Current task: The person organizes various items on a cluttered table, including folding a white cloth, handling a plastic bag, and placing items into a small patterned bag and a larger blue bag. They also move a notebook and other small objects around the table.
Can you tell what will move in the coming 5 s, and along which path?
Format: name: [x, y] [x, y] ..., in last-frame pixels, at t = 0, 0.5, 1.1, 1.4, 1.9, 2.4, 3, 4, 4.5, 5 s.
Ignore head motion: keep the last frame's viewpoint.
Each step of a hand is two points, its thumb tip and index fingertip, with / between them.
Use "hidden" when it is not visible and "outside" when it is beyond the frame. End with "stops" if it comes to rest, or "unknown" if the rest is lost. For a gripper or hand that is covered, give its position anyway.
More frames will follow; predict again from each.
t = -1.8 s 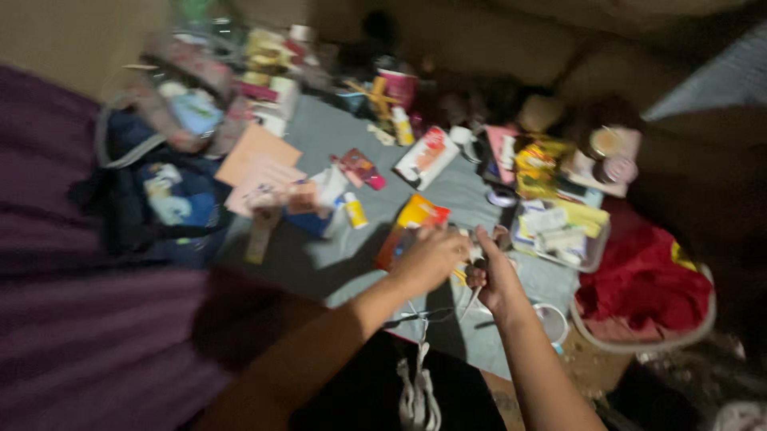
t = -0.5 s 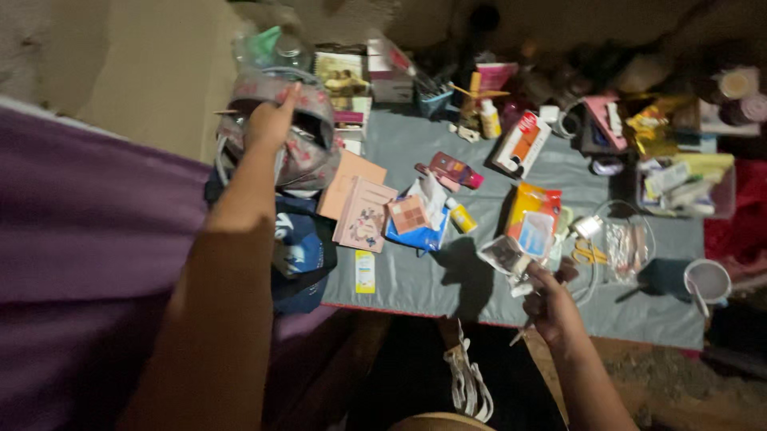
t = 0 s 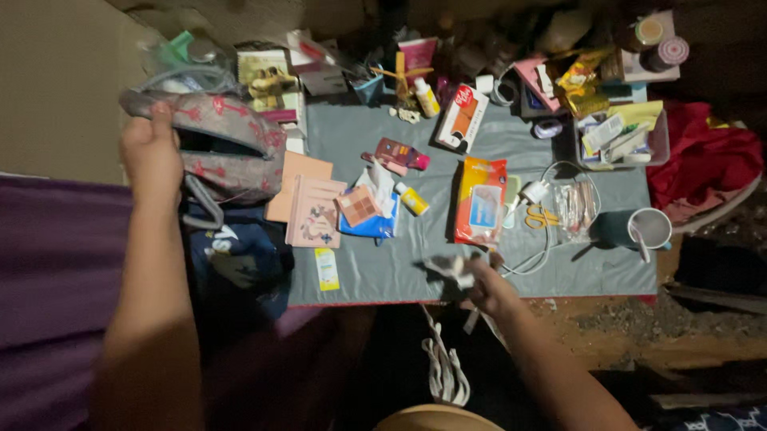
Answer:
gray pouch with pink pattern: [216, 144] [389, 263] [485, 269] [484, 279] [480, 283] [482, 279] [473, 283] [484, 288] [478, 279] [472, 288]
bunch of makeup brushes and plastic packet: [463, 271] [516, 217] [594, 269] [541, 283] [486, 276] [502, 283] [468, 285] hidden hidden hidden
orange wet wipes pack: [481, 201] [481, 201] [481, 201] [481, 201] [481, 201] [481, 201] [481, 201] [481, 201] [510, 160] [506, 164]
pale green comb: [512, 199] hidden hidden hidden hidden hidden hidden hidden [534, 175] [516, 191]
left hand: [164, 103]/[173, 137] [375, 253]/[370, 240] [532, 285]/[513, 284] [514, 342]/[504, 330] [458, 297]/[453, 291] [485, 302]/[476, 301] [503, 325]/[492, 327] [504, 317]/[500, 315] [499, 321]/[496, 319] [518, 326]/[514, 325]
right hand: [472, 264]/[466, 266] [525, 208]/[524, 213] [614, 273]/[610, 270] [561, 301]/[553, 254] [501, 277]/[492, 263] [525, 284]/[521, 268] [476, 277]/[474, 270] [525, 191]/[540, 184] [529, 190]/[526, 188] [516, 198]/[517, 188]

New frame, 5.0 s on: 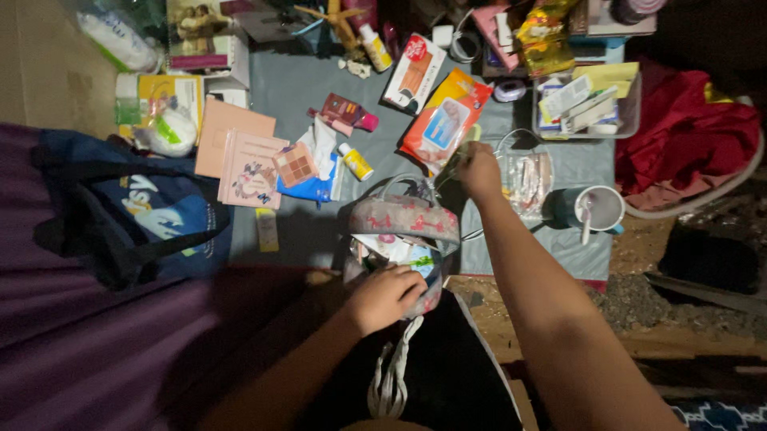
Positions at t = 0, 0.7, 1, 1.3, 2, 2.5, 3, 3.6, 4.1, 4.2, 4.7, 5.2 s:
gray pouch with pink pattern: [400, 249] [404, 247] [407, 255] [397, 258] [400, 237] [398, 234] [404, 243] [403, 246] [404, 248] [400, 250] [378, 245] [378, 238]
pale green comb: [463, 151] [492, 177] [497, 178] [417, 273] hidden hidden hidden hidden hidden hidden hidden hidden
maroon pink-capped tube with lip gloss: [345, 115] [345, 115] [345, 115] [345, 115] [363, 106] [369, 103] [404, 210] [429, 257] [407, 247] [404, 240] stops
small yellow and white box: [267, 230] [267, 230] [267, 230] [267, 230] [267, 230] [267, 230] [267, 230] [267, 230] [267, 230] [267, 230] [283, 218] [316, 232]
left hand: [422, 289]/[421, 288] [405, 288]/[404, 286] [391, 268]/[392, 264] [377, 240]/[383, 219] [353, 124]/[365, 98] [362, 105]/[362, 100] [387, 232]/[387, 221] [427, 270]/[436, 239] [385, 250]/[384, 238] [342, 228]/[339, 223] [299, 233]/[263, 230] [317, 251]/[315, 247]
right hand: [463, 159]/[466, 149] [487, 166]/[496, 170] [511, 190]/[521, 181] [442, 277]/[435, 269] [423, 245]/[430, 233] [424, 248]/[427, 242] [460, 249]/[459, 241] [453, 263]/[450, 250] [452, 260]/[454, 252] [451, 258]/[450, 249] [369, 255]/[371, 244] [337, 245]/[344, 228]

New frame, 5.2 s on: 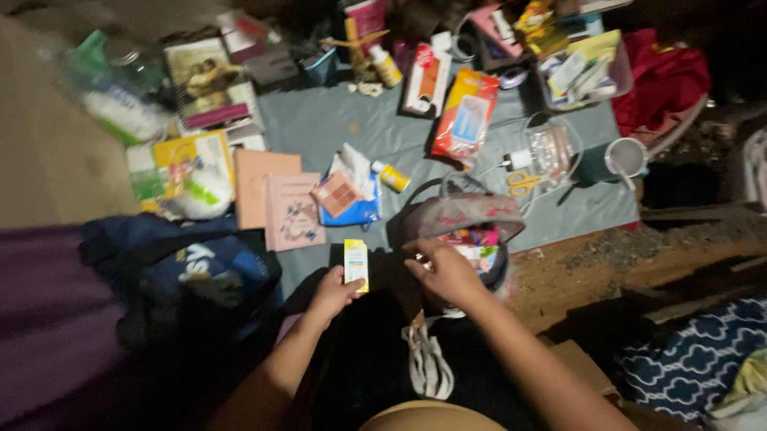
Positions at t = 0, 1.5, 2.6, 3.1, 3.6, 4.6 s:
gray pouch with pink pattern: [465, 245] [465, 245] [443, 239] [451, 236] [477, 219] [457, 247]
small yellow and white box: [356, 263] [544, 83] stops
pair of pink notebooks: [280, 200] [269, 201] [257, 185] [265, 168] [403, 205] [556, 132]
left hand: [363, 282]/[357, 279] [279, 227]/[256, 229] [269, 205]/[219, 190] [281, 184]/[240, 174] [391, 224]/[379, 206] [417, 230]/[409, 223]
right hand: [410, 265]/[409, 247] [486, 181]/[488, 161] [451, 206]/[448, 186] [445, 211]/[443, 194] [435, 205]/[434, 188] [565, 131]/[569, 118]

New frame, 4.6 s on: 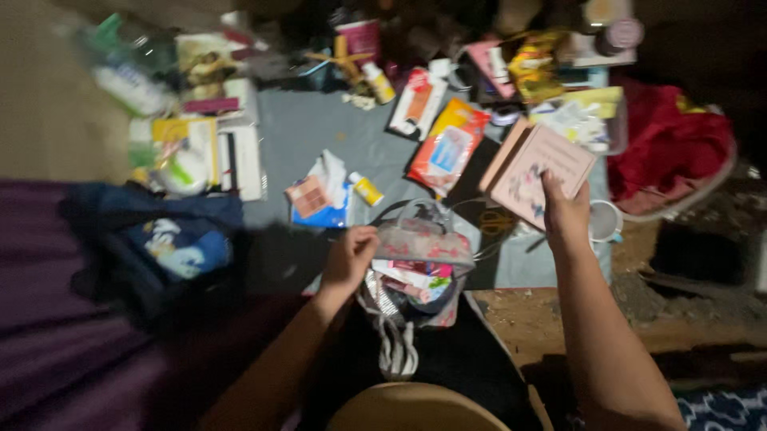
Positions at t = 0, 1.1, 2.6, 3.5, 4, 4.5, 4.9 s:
gray pouch with pink pattern: [417, 269] [399, 272] [398, 280] stops
pair of pink notebooks: [538, 174] [466, 233] stops
small eyeshadow palette: [308, 195] [341, 246] [386, 277] [377, 283] [372, 287] stops
left hand: [374, 243]/[371, 234] [341, 272]/[332, 238] [378, 341]/[407, 295] [361, 332]/[359, 321] [361, 333]/[367, 319] [363, 278]/[364, 281] [363, 332]/[370, 323]
right hand: [547, 175]/[559, 162] [396, 291]/[406, 259] [428, 273]/[441, 257] [388, 297]/[384, 276] [388, 340]/[397, 309] [468, 296]/[463, 293] [439, 298]/[440, 298]

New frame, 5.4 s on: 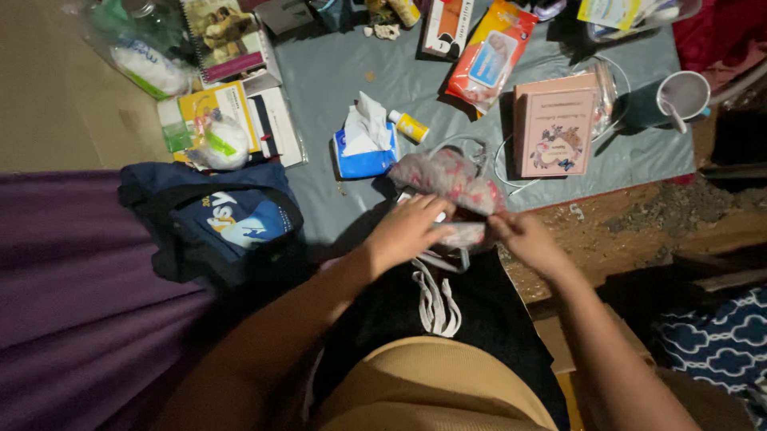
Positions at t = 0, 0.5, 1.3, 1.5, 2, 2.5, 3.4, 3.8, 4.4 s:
gray pouch with pink pattern: [446, 201] [437, 203] [436, 202] [433, 204] [447, 209] [442, 207] [448, 211] [458, 204] [464, 195]
pair of pink notebooks: [554, 127] [554, 127] [554, 127] [554, 127] [554, 127] [554, 127] [554, 127] [564, 121] [551, 109]
left hand: [450, 231]/[450, 208] [465, 212]/[464, 206] [482, 225]/[477, 219] [478, 221]/[474, 218] [416, 193]/[407, 186] [396, 195]/[385, 190] [394, 209]/[394, 201] [392, 194]/[393, 190] [401, 190]/[393, 191]
right hand: [493, 221]/[491, 232] [496, 226]/[499, 222] [480, 235]/[487, 218] [472, 232]/[482, 221] [484, 227]/[497, 210] [451, 223]/[450, 212] [492, 156]/[505, 133] [560, 133]/[593, 102] [537, 119]/[564, 99]

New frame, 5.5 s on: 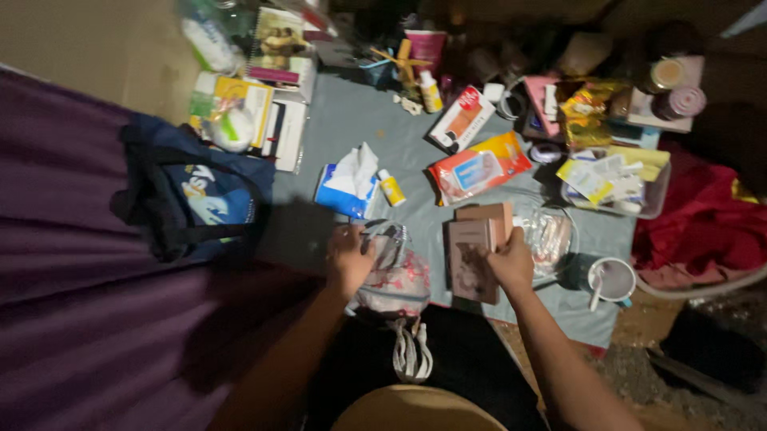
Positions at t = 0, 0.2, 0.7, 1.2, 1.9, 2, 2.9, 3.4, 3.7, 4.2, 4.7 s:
gray pouch with pink pattern: [388, 278] [378, 267] [381, 265] [224, 260] stops
pair of pink notebooks: [478, 251] [474, 248] [456, 245] [431, 250] stops
navy blue tote bag: [195, 189] [195, 189] [195, 189] [187, 195] [210, 211] [219, 235] [270, 242] [285, 243] [285, 249] [288, 248] [311, 250]
left hand: [372, 244]/[359, 230] [365, 241]/[332, 233] [393, 245]/[388, 236] [177, 195]/[152, 177] [181, 223]/[172, 226] [192, 247]/[184, 247] [158, 199]/[143, 212] [179, 206]/[165, 217] [210, 228]/[194, 220] [273, 290]/[275, 282] [259, 239]/[271, 237]
right hand: [477, 248]/[506, 244] [474, 246]/[505, 243] [446, 242]/[502, 209] [376, 217]/[408, 177] [256, 241]/[274, 222] [261, 233]/[274, 231] [338, 251]/[336, 248] [343, 259]/[365, 232] [311, 245]/[343, 192] [280, 240]/[317, 245] [312, 255]/[317, 252]

